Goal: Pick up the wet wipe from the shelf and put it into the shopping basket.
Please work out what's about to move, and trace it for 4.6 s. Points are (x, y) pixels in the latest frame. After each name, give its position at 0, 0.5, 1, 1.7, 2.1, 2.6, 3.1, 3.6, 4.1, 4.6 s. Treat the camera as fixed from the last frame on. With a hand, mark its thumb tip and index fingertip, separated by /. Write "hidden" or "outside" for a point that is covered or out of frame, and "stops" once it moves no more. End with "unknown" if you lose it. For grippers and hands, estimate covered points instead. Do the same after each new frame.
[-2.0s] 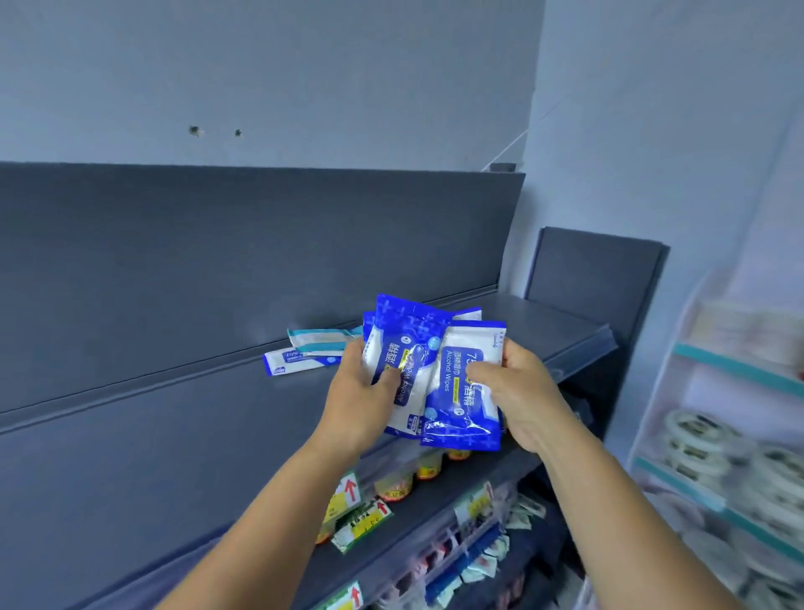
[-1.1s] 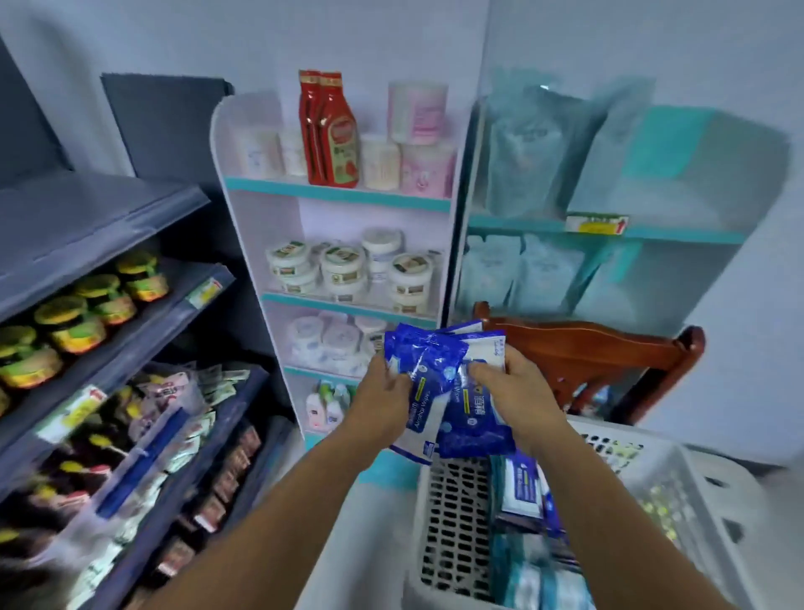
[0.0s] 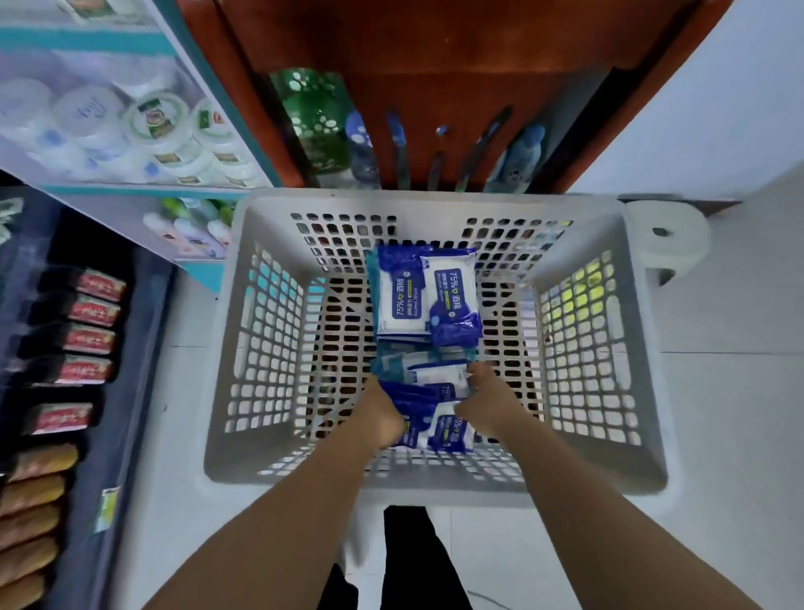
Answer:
left hand: (394, 417)/(394, 394) (366, 378)/(362, 335) outside unknown
right hand: (456, 411)/(457, 378) (402, 368)/(416, 319) outside unknown

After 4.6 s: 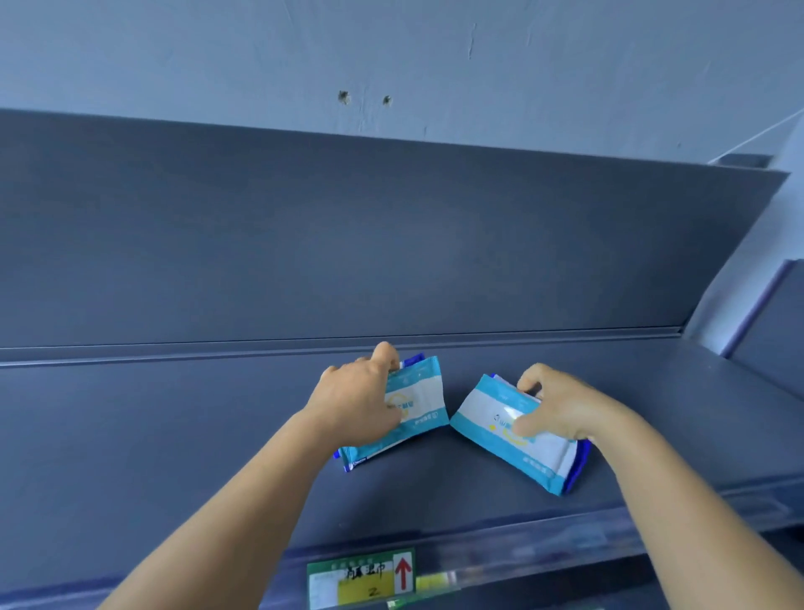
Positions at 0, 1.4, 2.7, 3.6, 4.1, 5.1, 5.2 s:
teal and white wipe pack: (393, 407) outside hidden hidden hidden hidden hidden
left hand: (400, 399)/(394, 360) outside unknown

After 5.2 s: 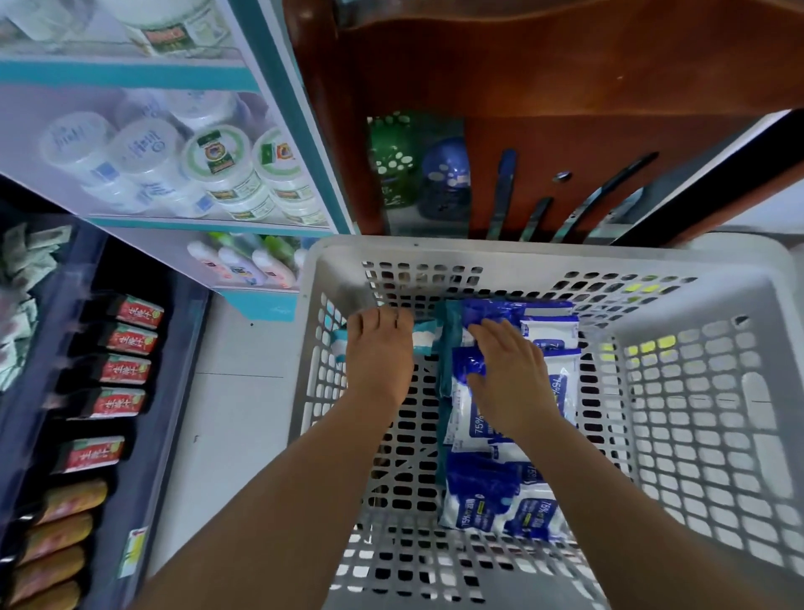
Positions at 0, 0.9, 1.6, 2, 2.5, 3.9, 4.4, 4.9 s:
blue alcohol wipe pack: (476, 399) (486, 392) (495, 374) (493, 377) (537, 359) (621, 346) (624, 358) (616, 363)
blue alcohol wipe pack: (550, 387) (547, 393) (546, 379) (548, 382) (620, 357) (603, 332) stops
blue alcohol wipe pack: (490, 316) (490, 316) (490, 316) (490, 316) (490, 316) (490, 316) (490, 316) (494, 358)
left hand: (393, 341)/(403, 303) (483, 391)/(453, 350) (472, 364)/(474, 364) (464, 374)/(470, 371) (495, 355)/(489, 325) (574, 357)/(572, 340) (497, 362)/(470, 310) (473, 362)/(469, 354)
right hand: (468, 365)/(473, 313) (544, 399)/(574, 343) (558, 379)/(566, 369) (556, 373)/(564, 361) (649, 371)/(628, 328) (639, 364)/(621, 335) (620, 351)/(599, 332) (592, 343)/(585, 314)

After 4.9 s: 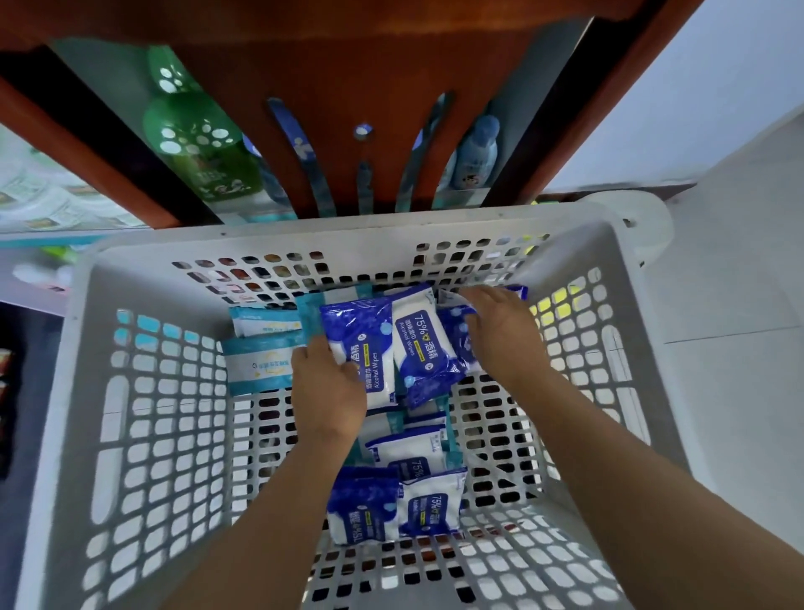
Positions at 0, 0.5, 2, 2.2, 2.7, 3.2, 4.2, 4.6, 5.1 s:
blue alcohol wipe pack: (487, 337) (491, 358) (491, 358) (491, 358) hidden hidden hidden hidden hidden
blue alcohol wipe pack: (362, 352) (387, 349) (495, 359) stops
blue alcohol wipe pack: (426, 345) (432, 344) (485, 319) stops
teal and white wipe pack: hidden (323, 321) (354, 348) (344, 344) (260, 356) (233, 384) (213, 416) stops
teal and white wipe pack: hidden hidden (415, 339) (408, 332) (344, 346) (344, 346) (358, 346) (339, 334) (325, 355)
teal and white wipe pack: hidden hidden hidden hidden (406, 319) (406, 319) (415, 343) (410, 339) (393, 325)
left hand: (344, 359)/(340, 352) (375, 349)/(374, 343) (343, 350)/(330, 338) (334, 345)/(333, 338) (254, 358)/(255, 317) (255, 378)/(258, 341) (340, 357)/(325, 329) (308, 341)/(319, 336) (304, 359)/(306, 348)
right hand: (469, 318)/(462, 288) (439, 339)/(431, 352) (408, 346)/(426, 333) (418, 327)/(412, 326) (369, 342)/(351, 326) (367, 365)/(354, 333) (408, 350)/(440, 321) (424, 328)/(420, 334) (360, 341)/(360, 332)

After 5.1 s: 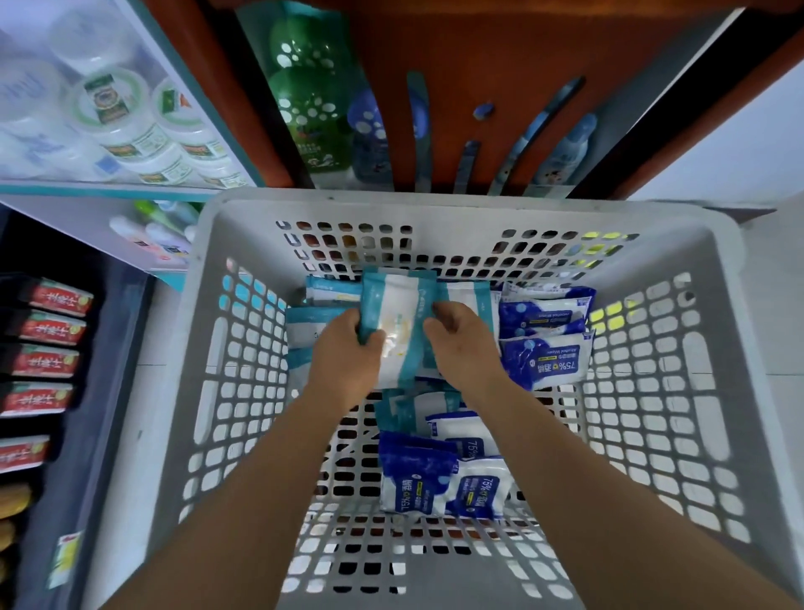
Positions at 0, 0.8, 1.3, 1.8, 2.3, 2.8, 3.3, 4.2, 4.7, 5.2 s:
teal and white wipe pack: (396, 327) (303, 403) (303, 403) (303, 403) hidden hidden hidden hidden hidden hidden
teal and white wipe pack: (462, 308) (464, 323) (468, 313) (410, 331) (344, 415) (325, 394) stops
teal and white wipe pack: hidden (408, 318) (393, 306) (387, 308) (344, 426) (306, 432) stops
blue alcohol wipe pack: hidden hidden hidden (474, 313) (474, 313) (467, 333) (472, 336) (527, 341) (548, 393) (553, 396)
left hand: (377, 328)/(378, 319) (395, 333)/(379, 309) (372, 318)/(378, 316) (400, 325)/(394, 320) (311, 408)/(328, 378) (384, 357)/(381, 318) (403, 336)/(393, 318) (478, 339)/(470, 329) (438, 375)/(437, 351) (422, 354)/(406, 319)
right hand: (430, 318)/(428, 311) (451, 344)/(498, 306) (490, 306)/(484, 299) (421, 323)/(426, 322) (443, 349)/(440, 325) (453, 358)/(485, 307) (481, 333)/(486, 331) (533, 337)/(524, 312) (546, 391)/(525, 362) (471, 348)/(476, 316)

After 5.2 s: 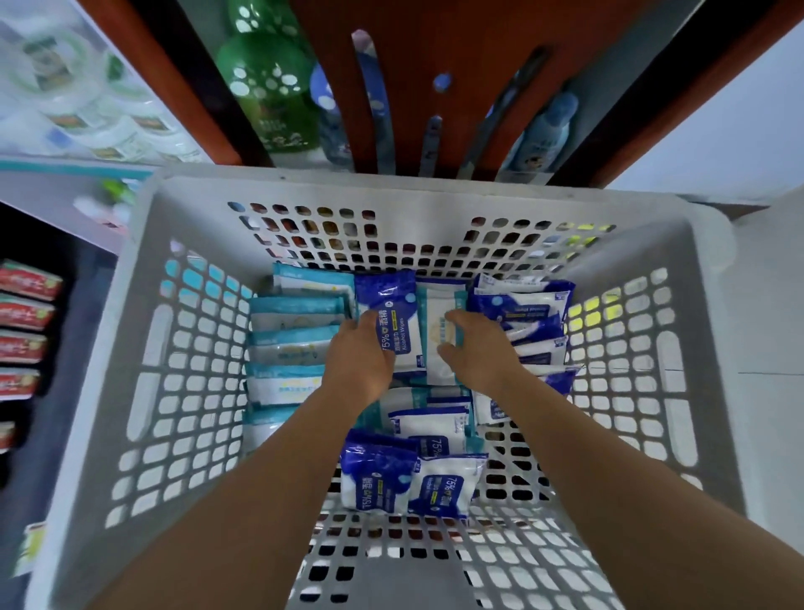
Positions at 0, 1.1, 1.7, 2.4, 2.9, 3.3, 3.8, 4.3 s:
bunch of blue alcohol wipe packs: (411, 478) (411, 478) (411, 478) (411, 478) (411, 478) (409, 483) (420, 470) (406, 463)
blue alcohol wipe pack: (391, 319) (414, 327) (428, 318) (496, 444) (512, 591) stops
teal and white wipe pack: (442, 333) (374, 312) (386, 327) (275, 452) (246, 452) stops
left hand: (390, 346)/(376, 310) (404, 330)/(394, 322) (418, 300)/(414, 302) (267, 396)/(279, 403) (372, 450)/(366, 423) (358, 464)/(369, 438) (352, 438)/(357, 425) (353, 427)/(364, 414)
right hand: (442, 342)/(450, 309) (422, 323)/(444, 305) (452, 306)/(449, 300) (537, 393)/(508, 374) (455, 437)/(463, 415) (464, 479)/(457, 459) (480, 424)/(470, 420) (472, 430)/(472, 416)

